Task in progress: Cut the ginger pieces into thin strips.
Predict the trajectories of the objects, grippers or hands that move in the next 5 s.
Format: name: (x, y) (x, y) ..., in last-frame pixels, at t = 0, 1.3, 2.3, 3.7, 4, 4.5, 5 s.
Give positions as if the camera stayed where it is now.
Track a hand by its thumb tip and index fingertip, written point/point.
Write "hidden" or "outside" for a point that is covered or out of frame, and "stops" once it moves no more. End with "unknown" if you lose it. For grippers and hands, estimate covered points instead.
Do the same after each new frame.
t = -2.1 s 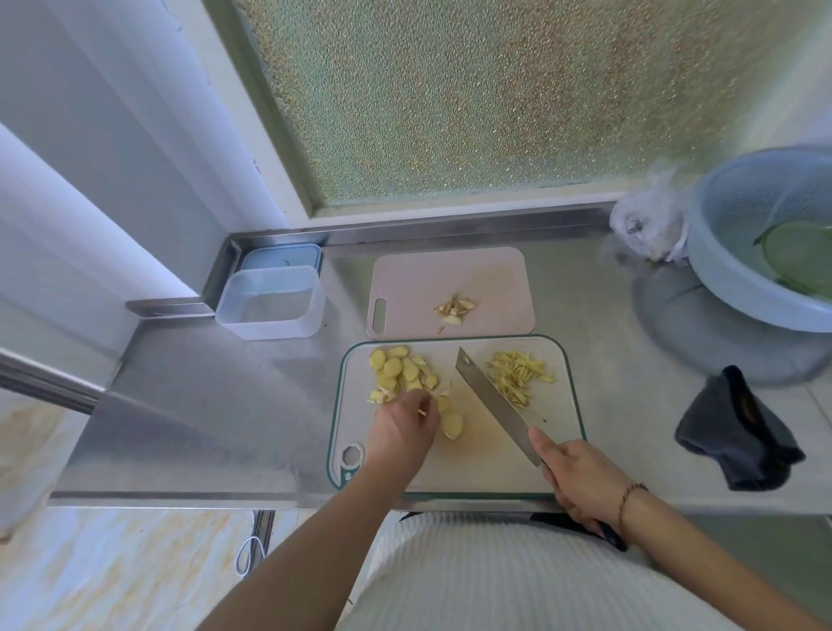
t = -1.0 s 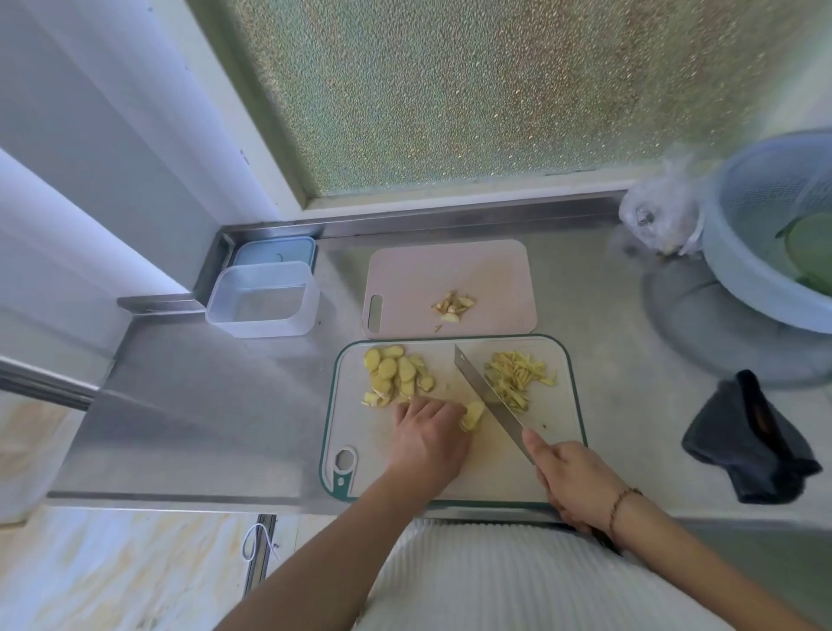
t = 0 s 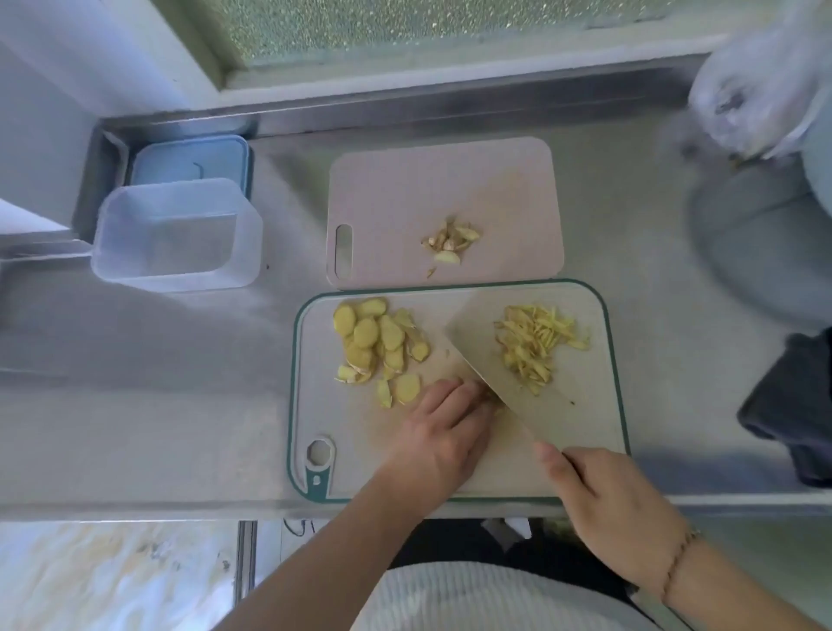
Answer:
kitchen knife with black handle: (520, 422) (499, 402) (488, 383) (494, 403) (474, 383) (499, 413) (488, 375)
left hand: (484, 410)/(492, 400) (480, 409)/(482, 395) (479, 407)/(482, 395) (476, 405)/(477, 398) (478, 407)/(478, 401) (476, 405)/(479, 400) (474, 405)/(472, 406)
right hand: (536, 446)/(577, 500) (519, 429)/(547, 492) (508, 411)/(541, 473) (521, 439)/(553, 506) (496, 417)/(526, 480) (517, 443)/(552, 505) (509, 403)/(543, 465)

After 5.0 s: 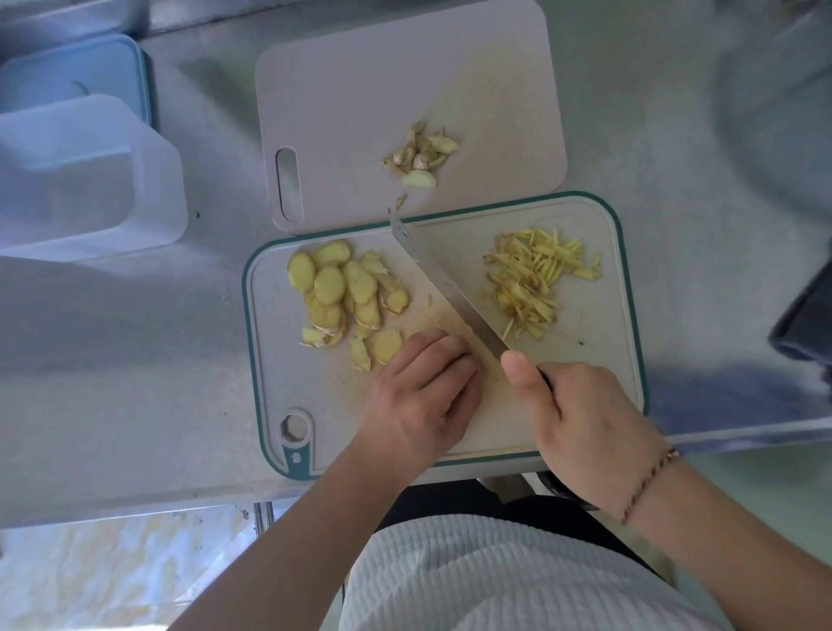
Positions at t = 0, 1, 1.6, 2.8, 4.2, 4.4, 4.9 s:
kitchen knife with black handle: (481, 327) (482, 364) (491, 376) (459, 349) (524, 361) (533, 306) (532, 337)
left hand: (467, 358)/(465, 359) (465, 359)/(464, 357) (462, 358)/(464, 357) (461, 354)/(460, 358) (424, 391)/(431, 385) (425, 392)/(434, 385) (516, 345)/(504, 349)
right hand: (509, 361)/(553, 427) (516, 402)/(559, 473) (517, 421)/(554, 482) (480, 385)/(519, 451) (555, 366)/(610, 429) (558, 303)/(616, 374) (532, 394)/(588, 356)

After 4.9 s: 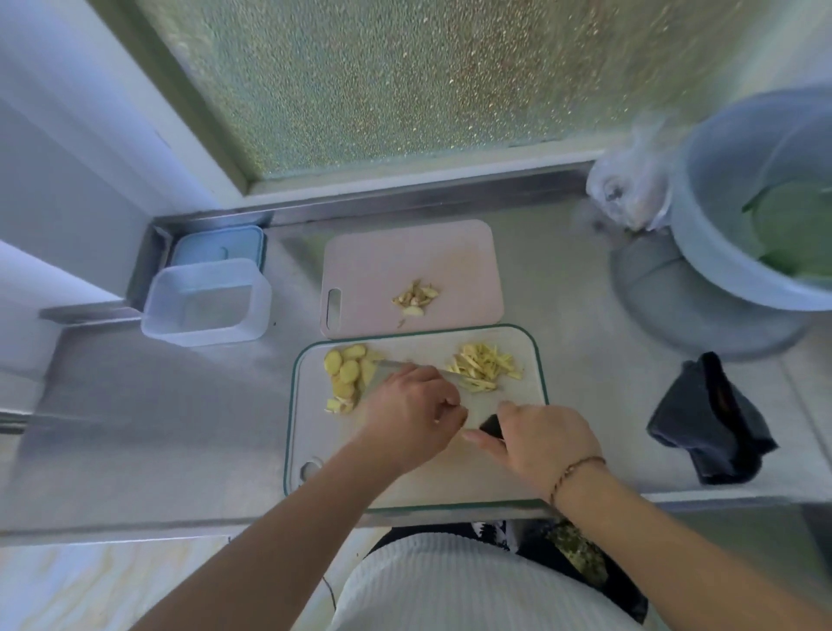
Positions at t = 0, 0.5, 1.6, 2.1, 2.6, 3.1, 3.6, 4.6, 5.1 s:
kitchen knife with black handle: (468, 403) (457, 411) (447, 406) (431, 415) (443, 413) (456, 413) (481, 437) (469, 444) (453, 427)
stack of oblong ginger slices: (368, 371) (368, 371) hidden hidden (375, 385) (404, 409) (435, 434) (459, 454) (462, 449)
left hand: (459, 408)/(452, 412) (470, 362)/(459, 372) (363, 400)/(349, 393) (369, 407)/(367, 409) (365, 414)/(354, 408) (384, 391)/(398, 379) (423, 460)/(434, 446) (454, 449)/(452, 442) (454, 447)/(453, 437)
right hand: (463, 435)/(507, 422) (456, 437)/(504, 426) (453, 420)/(493, 474) (436, 432)/(476, 476) (450, 434)/(489, 478) (467, 437)/(500, 483) (499, 447)/(537, 495) (490, 462)/(480, 499) (473, 439)/(510, 490)

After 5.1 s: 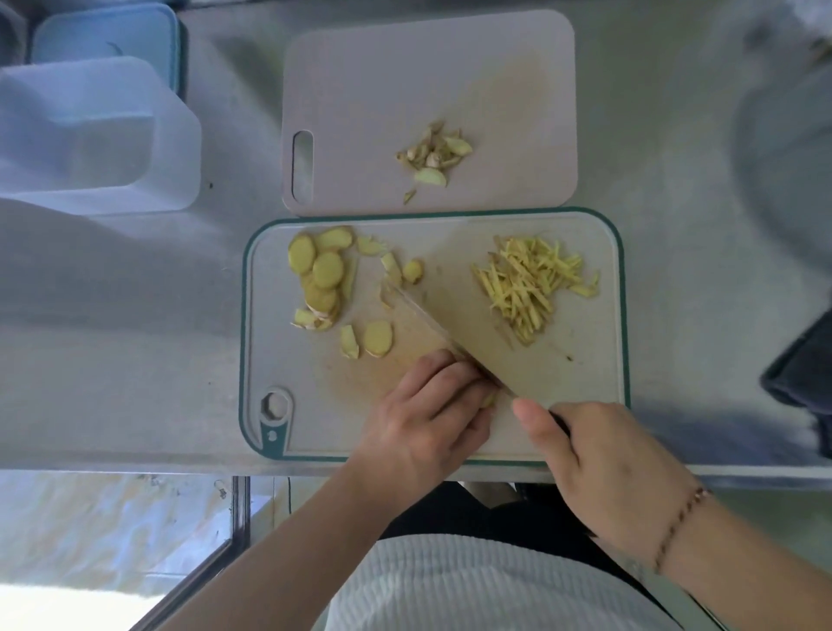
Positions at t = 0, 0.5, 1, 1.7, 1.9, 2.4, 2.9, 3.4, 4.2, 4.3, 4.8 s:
kitchen knife with black handle: (487, 375) (480, 376) (479, 383) (464, 364) (484, 388) (484, 390) (485, 394) (479, 395) (474, 394) (450, 376) (476, 393)
stack of oblong ginger slices: (491, 394) (489, 396) (478, 377) stops
right hand: (527, 408)/(567, 472) (511, 411)/(549, 477) (512, 418)/(550, 484) (491, 403)/(534, 464) (511, 426)/(559, 502) (516, 424)/(558, 502) (519, 433)/(568, 519) (513, 439)/(556, 501) (505, 436)/(543, 492) (480, 416)/(516, 466) (509, 437)/(554, 504)

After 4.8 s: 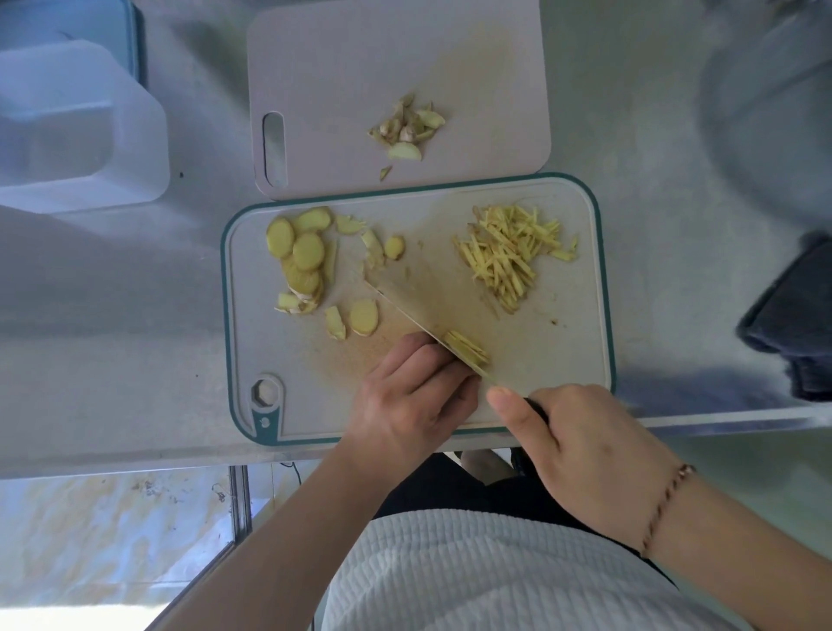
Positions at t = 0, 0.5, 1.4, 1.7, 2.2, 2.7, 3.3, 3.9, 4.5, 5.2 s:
kitchen knife with black handle: (464, 359) (459, 360) (464, 359) (441, 338) (429, 333) (449, 348) (468, 368) (461, 350) (438, 336) (445, 344)
stack of oblong ginger slices: (465, 349) (465, 347) (465, 347) (466, 346) (466, 346) (464, 349) (463, 350) (481, 341) stops
left hand: (465, 365)/(460, 354) (466, 369)/(462, 361) (463, 368)/(461, 359) (465, 365)/(459, 363) (459, 364)/(454, 365) (452, 366)/(454, 365) (449, 367)/(457, 363) (455, 369)/(453, 365) (457, 368)/(455, 365) (446, 367)/(450, 366)
right hand: (499, 396)/(547, 459) (489, 395)/(537, 451) (497, 395)/(542, 458) (469, 367)/(515, 430) (458, 365)/(501, 426) (479, 381)/(521, 444) (494, 399)/(539, 461) (494, 385)/(556, 447) (464, 371)/(517, 428) (467, 377)/(518, 437)

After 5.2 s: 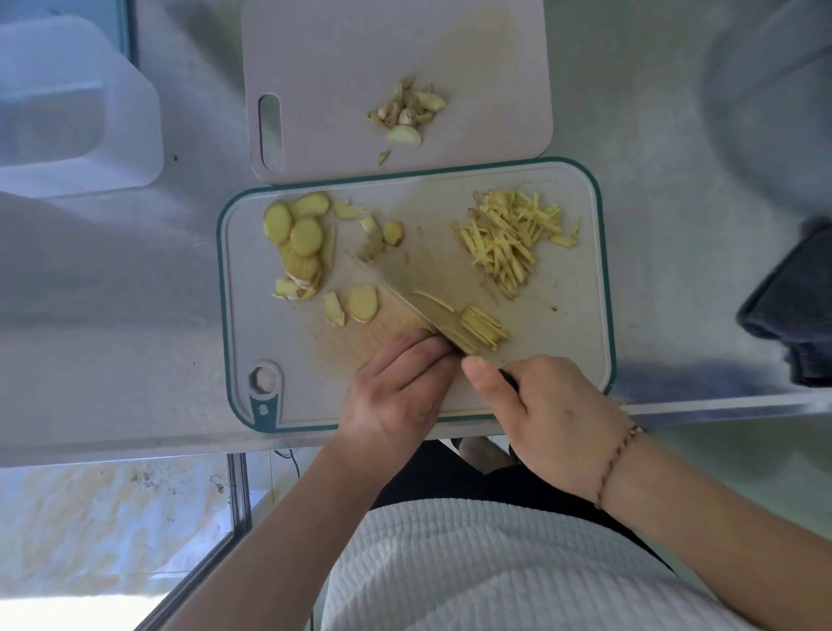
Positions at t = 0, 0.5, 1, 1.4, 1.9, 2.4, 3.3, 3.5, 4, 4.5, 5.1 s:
kitchen knife with black handle: (445, 329) (460, 347) (438, 322) (460, 345) (459, 341) (481, 307) (535, 308) (530, 310) (476, 292) (465, 303) (474, 312)
round ginger slices: (306, 237) (306, 237) (306, 237) (306, 237) (306, 237) (306, 237) (306, 237) (306, 237) (308, 246) (296, 265) (325, 296)
left hand: (445, 354)/(449, 353) (448, 354)/(449, 354) (448, 353)/(449, 350) (447, 352)/(448, 355) (448, 351)/(449, 352) (442, 352)/(454, 350) (303, 290)/(307, 279) (273, 249)/(274, 255) (301, 251)/(283, 243) (261, 275)/(264, 260) (281, 285)/(293, 287)
right hand: (467, 362)/(519, 423) (493, 380)/(552, 445) (465, 354)/(523, 412) (490, 373)/(547, 445) (488, 366)/(547, 435) (507, 332)/(561, 396) (561, 307)/(629, 369) (558, 316)/(627, 387) (501, 296)/(563, 382) (489, 309)/(553, 395) (500, 323)/(566, 411)

